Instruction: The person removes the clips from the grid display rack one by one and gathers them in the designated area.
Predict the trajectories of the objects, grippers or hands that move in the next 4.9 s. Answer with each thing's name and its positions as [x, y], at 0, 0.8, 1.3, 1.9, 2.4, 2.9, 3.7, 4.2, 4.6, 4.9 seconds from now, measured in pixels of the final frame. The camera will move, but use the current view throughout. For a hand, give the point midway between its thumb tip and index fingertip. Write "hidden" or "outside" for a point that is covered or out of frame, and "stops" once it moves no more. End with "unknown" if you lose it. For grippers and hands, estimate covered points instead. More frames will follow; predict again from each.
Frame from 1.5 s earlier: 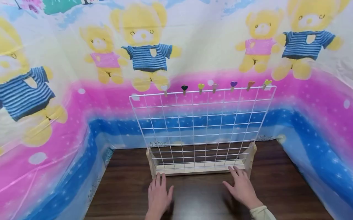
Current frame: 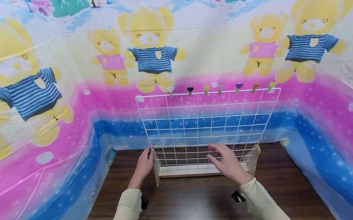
white heart clip: [170, 91] [170, 91] [170, 91] [170, 91] [171, 92] [171, 91] [185, 116] [189, 147] [188, 165] [186, 176]
right hand: [202, 149] [183, 113] [175, 95] [166, 91] [164, 92] [165, 92] [178, 117] [183, 145] [183, 161] [182, 171]

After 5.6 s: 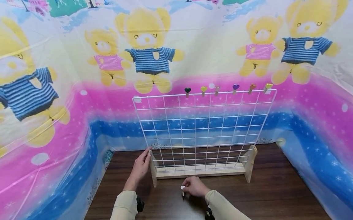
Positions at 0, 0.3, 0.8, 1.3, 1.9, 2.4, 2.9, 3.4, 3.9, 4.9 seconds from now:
right hand: [179, 185] [179, 188] [179, 187] [180, 186] [183, 179] [186, 161] [189, 137] [188, 103] [183, 90] [181, 93]

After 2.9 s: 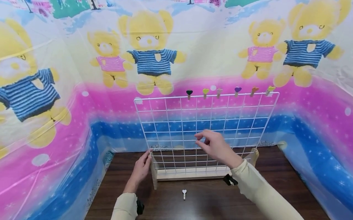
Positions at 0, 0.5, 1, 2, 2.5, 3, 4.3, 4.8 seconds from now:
dark green heart clip: [189, 94] [189, 94] [189, 94] [190, 94] [190, 104] [197, 125] [195, 189] [194, 194]
right hand: [190, 139] [189, 105] [185, 92] [183, 95] [184, 102] [190, 125] [190, 185] [189, 190]

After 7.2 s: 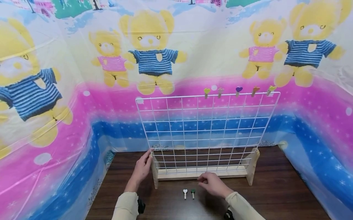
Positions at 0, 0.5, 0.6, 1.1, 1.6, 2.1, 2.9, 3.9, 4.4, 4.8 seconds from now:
yellow heart clip: [207, 92] [207, 92] [207, 92] [207, 92] [207, 92] [207, 92] [207, 93] [208, 92] [210, 105] [211, 124]
right hand: [194, 178] [197, 166] [198, 163] [201, 143] [204, 119] [206, 96] [199, 92] [201, 92] [203, 105] [204, 123]

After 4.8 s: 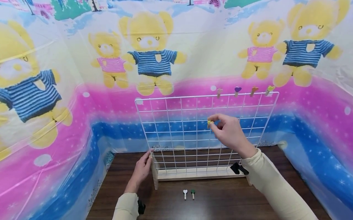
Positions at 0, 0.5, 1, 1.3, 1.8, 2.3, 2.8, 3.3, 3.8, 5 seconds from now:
yellow heart clip: [210, 124] [210, 145] [207, 168] [205, 177] [202, 185] [201, 188] [201, 191] stops
right hand: [203, 123] [203, 142] [201, 164] [199, 172] [197, 180] [196, 183] [196, 186] [197, 188] [196, 187] [197, 183]

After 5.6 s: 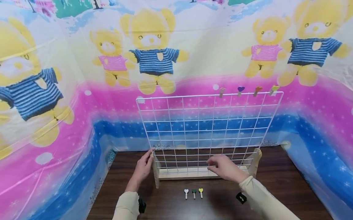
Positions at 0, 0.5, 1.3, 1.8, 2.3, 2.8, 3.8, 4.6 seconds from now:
pale pink heart clip: [222, 92] [222, 92] [222, 92] [222, 92] [222, 92] [221, 92] [223, 93] [227, 111]
right hand: [202, 163] [204, 150] [212, 116] [215, 100] [215, 90] [214, 91] [216, 93] [221, 110]

